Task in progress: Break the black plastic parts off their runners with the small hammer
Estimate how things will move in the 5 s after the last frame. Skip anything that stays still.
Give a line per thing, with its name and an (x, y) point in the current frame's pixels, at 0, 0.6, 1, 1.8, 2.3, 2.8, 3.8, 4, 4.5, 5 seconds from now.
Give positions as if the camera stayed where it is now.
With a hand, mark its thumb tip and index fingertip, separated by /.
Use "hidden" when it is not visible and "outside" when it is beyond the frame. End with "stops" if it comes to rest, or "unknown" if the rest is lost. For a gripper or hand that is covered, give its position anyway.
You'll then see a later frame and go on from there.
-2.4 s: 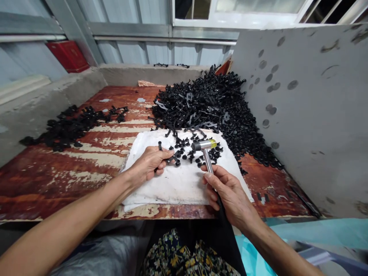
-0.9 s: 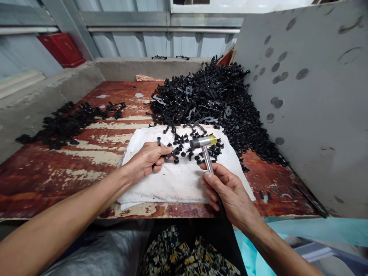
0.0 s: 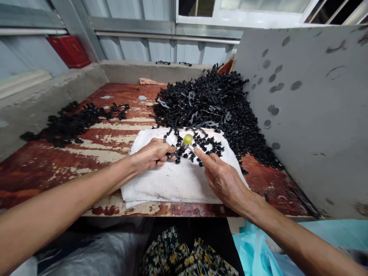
small hammer with yellow tip: (202, 159) (202, 160) (207, 155) (208, 159) (224, 182) (228, 185) stops
black plastic runner piece: (170, 155) (171, 156) (170, 156) (171, 158) (164, 158) (169, 166) (178, 179) (178, 170) stops
left hand: (176, 150)/(174, 150) (175, 153)/(173, 152) (175, 153)/(171, 152) (174, 152)/(173, 153) (176, 155)/(169, 153) (177, 157)/(175, 160) (184, 166)/(179, 174) (185, 159)/(180, 166) stops
right hand: (208, 168)/(193, 150) (210, 168)/(195, 151) (212, 164)/(194, 143) (210, 169)/(194, 149) (218, 170)/(211, 156) (222, 170)/(215, 157) stops

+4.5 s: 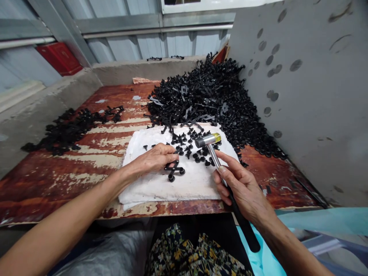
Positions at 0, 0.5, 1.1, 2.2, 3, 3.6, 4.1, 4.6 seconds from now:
small hammer with yellow tip: (223, 179) (224, 179) (224, 180) (203, 158) (207, 159) (220, 175) (233, 177) (235, 178)
black plastic runner piece: (174, 168) (174, 168) (173, 168) (171, 165) (170, 167) (188, 173) (186, 175) (189, 169)
left hand: (183, 158)/(173, 164) (181, 158)/(175, 164) (178, 158)/(170, 162) (174, 158)/(169, 159) (175, 159)/(167, 161) (186, 170)/(176, 180) (195, 168)/(188, 175) (201, 165)/(191, 169)
right hand: (217, 166)/(211, 151) (217, 165)/(211, 151) (218, 166)/(212, 152) (212, 162)/(193, 143) (208, 160)/(196, 146) (204, 167)/(210, 176) (220, 165)/(224, 173) (221, 164)/(224, 173)

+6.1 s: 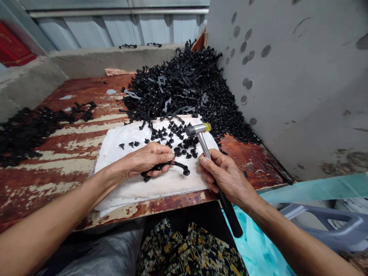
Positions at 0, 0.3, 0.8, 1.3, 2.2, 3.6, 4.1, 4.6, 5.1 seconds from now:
small hammer with yellow tip: (212, 168) (212, 168) (213, 168) (213, 168) (212, 168) (205, 159) (213, 154) (208, 161) (211, 168)
black plastic runner piece: (167, 164) (167, 164) (167, 165) (166, 165) (165, 166) (164, 164) (164, 165) (165, 166) (118, 139)
left hand: (178, 157)/(169, 164) (179, 158)/(169, 165) (179, 159)/(170, 165) (178, 158)/(169, 166) (180, 160)/(165, 167) (177, 162)/(162, 167) (176, 162)/(163, 169) (175, 162)/(163, 169) (113, 120)/(108, 127)
right hand: (199, 157)/(203, 164) (199, 157)/(202, 164) (198, 156)/(202, 164) (199, 156)/(203, 164) (199, 156)/(202, 164) (212, 163)/(194, 145) (215, 165)/(196, 144) (213, 167)/(194, 147) (202, 156)/(200, 148)

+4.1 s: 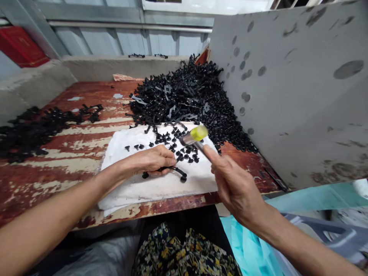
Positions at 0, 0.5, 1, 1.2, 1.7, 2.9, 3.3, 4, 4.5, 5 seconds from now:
small hammer with yellow tip: (214, 159) (209, 166) (212, 172) (211, 174) (208, 172) (178, 191) (181, 180) (175, 182) (194, 181) (192, 180)
black plastic runner piece: (167, 168) (168, 169) (129, 142) (112, 131) (70, 102) stops
black plastic runner piece: hidden hidden hidden hidden (150, 123) (163, 198) (166, 190) (160, 197) (152, 164) (151, 162)
left hand: (180, 165)/(167, 171) (178, 165)/(167, 171) (124, 124)/(119, 130) (92, 98)/(89, 101) (151, 123)/(153, 122) (160, 194)/(164, 200) (161, 192)/(160, 203) (171, 190)/(166, 197) (158, 153)/(154, 159) (161, 153)/(154, 159)
right hand: (216, 170)/(199, 150) (214, 171)/(197, 153) (205, 160)/(202, 153) (205, 160)/(204, 155) (199, 162)/(198, 156) (167, 189)/(169, 190) (168, 178)/(171, 179) (162, 176)/(163, 175) (184, 167)/(184, 165) (182, 168)/(182, 165)

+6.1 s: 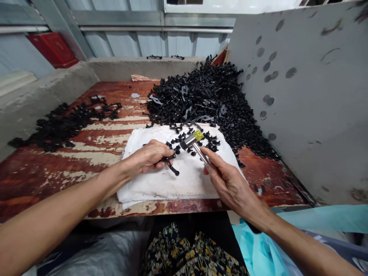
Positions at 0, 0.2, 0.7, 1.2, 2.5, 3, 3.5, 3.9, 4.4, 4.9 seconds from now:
small hammer with yellow tip: (210, 168) (209, 160) (200, 156) (202, 156) (201, 169) (199, 163) (211, 168) stops
black plastic runner piece: (168, 162) (168, 161) (167, 162) (166, 164) (175, 181) (170, 169) (165, 154) stops
left hand: (174, 153)/(172, 160) (174, 153)/(172, 160) (174, 154)/(171, 159) (174, 155)/(169, 159) (186, 169)/(176, 169) (177, 161)/(173, 161) (174, 150)/(169, 150) stops
right hand: (206, 166)/(196, 149) (208, 162)/(193, 141) (208, 165)/(189, 144) (209, 165)/(191, 147) (188, 166)/(193, 172) (188, 159)/(192, 168) (201, 162)/(203, 171) stops

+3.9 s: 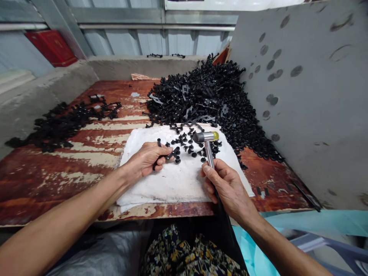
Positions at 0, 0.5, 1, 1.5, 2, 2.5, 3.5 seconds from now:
small hammer with yellow tip: (213, 170) (213, 170) (213, 170) (212, 169) (212, 169) (208, 168) (209, 154)
right hand: (203, 164)/(203, 173) (203, 164)/(203, 174) (204, 165)/(204, 174) (204, 166)/(203, 173) (204, 165)/(203, 172) (204, 164)/(196, 157) (210, 166)/(192, 144)

